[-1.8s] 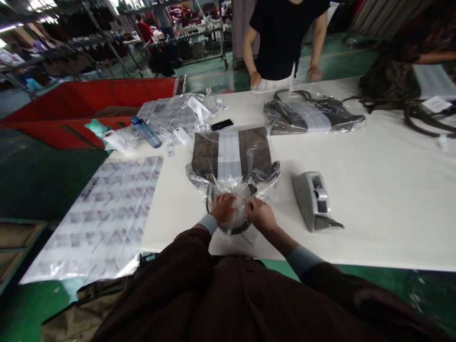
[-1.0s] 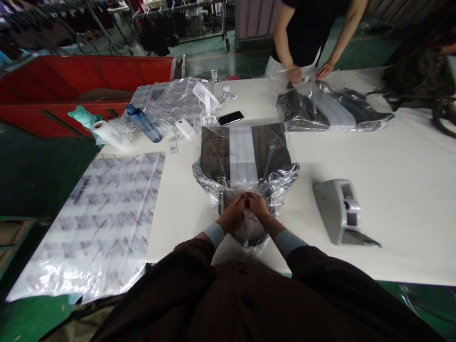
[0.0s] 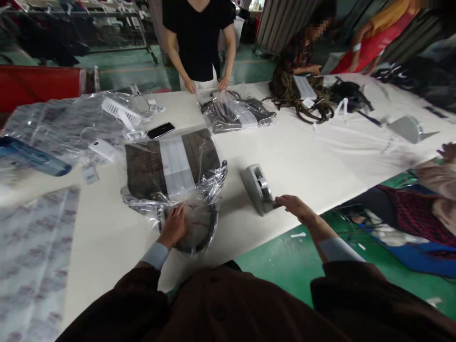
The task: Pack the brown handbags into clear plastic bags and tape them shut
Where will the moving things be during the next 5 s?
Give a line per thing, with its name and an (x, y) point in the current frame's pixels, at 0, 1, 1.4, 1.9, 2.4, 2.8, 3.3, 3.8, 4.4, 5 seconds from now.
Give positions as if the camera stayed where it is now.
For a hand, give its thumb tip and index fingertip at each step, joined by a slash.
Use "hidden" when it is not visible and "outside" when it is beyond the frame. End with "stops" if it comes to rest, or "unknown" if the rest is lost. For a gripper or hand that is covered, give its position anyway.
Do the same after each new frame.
right hand: (278, 197)/(277, 202) (263, 225)/(264, 228) (183, 203)/(184, 209) (185, 203)/(187, 209) unknown

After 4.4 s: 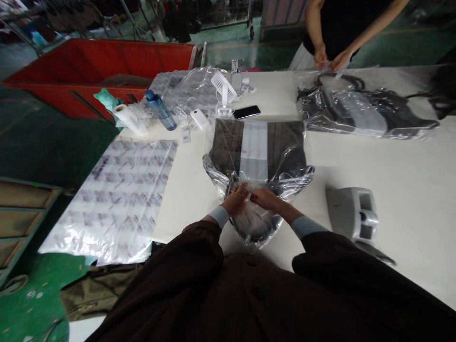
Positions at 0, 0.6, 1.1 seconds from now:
right hand: (252, 199)/(252, 202) (248, 194)/(250, 196) (259, 196)/(261, 184)

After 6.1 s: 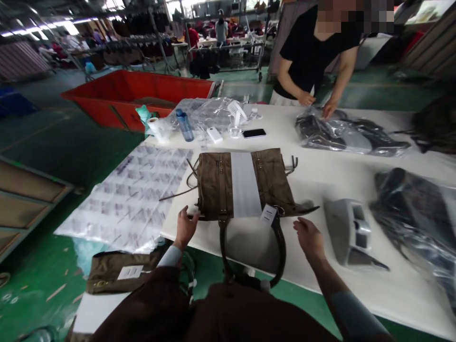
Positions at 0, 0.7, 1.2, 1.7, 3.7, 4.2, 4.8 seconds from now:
brown handbag with white band: (244, 185) (246, 182) (247, 184) (245, 186) (246, 182) (240, 180) (228, 179)
clear printed plastic bag: (132, 198) (132, 198) (132, 198) (132, 198) (132, 198) (132, 198) (137, 189)
left hand: (199, 213)/(190, 206) (213, 209)/(204, 199) (211, 209)/(199, 199) (210, 160)/(209, 162) (208, 201)/(206, 187) (208, 192)/(207, 179) (155, 217)/(157, 219)
right hand: (299, 217)/(298, 214) (268, 197)/(269, 204) (273, 185)/(275, 183) (288, 169)/(287, 174) (284, 205)/(290, 208) unknown

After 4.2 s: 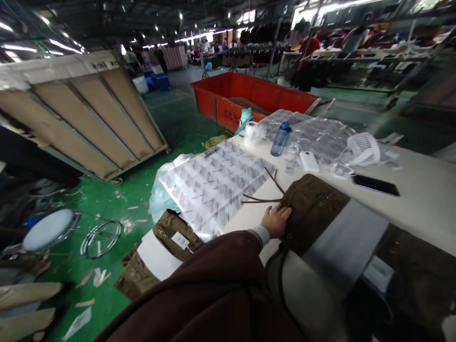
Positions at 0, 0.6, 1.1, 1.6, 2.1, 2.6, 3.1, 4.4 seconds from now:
brown handbag with white band: (349, 245) (339, 238) (333, 224) stops
clear printed plastic bag: (217, 185) (217, 179) (213, 179) (215, 178) (213, 178) (213, 178) (211, 178) (214, 181)
left hand: (287, 226)/(291, 211) (223, 214)/(222, 216) (215, 200)/(215, 205) (207, 199)/(203, 194) (219, 207)/(220, 207) (213, 195)/(213, 200) (226, 202)/(222, 202) (227, 209)/(230, 211)

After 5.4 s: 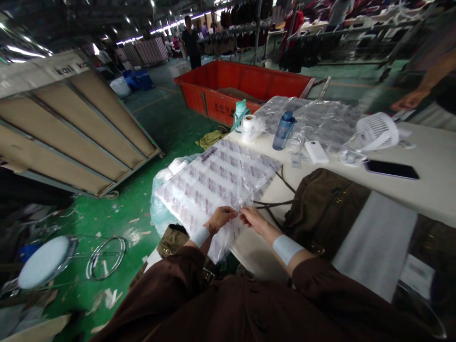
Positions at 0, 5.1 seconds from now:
clear printed plastic bag: (221, 185) outside
right hand: (240, 209)/(239, 213) outside

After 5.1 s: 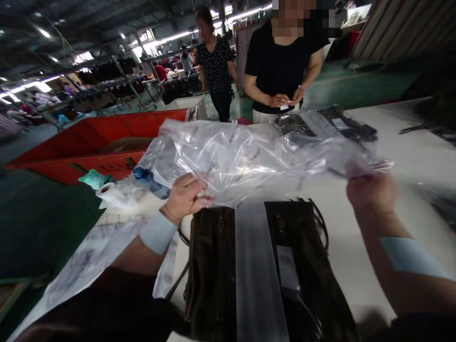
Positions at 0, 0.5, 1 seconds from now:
brown handbag with white band: (258, 271) (254, 259) (257, 267)
clear printed plastic bag: (256, 160) (236, 181) (232, 182)
right hand: (361, 164)/(346, 159) (300, 195)/(300, 203) (311, 215)/(308, 219)

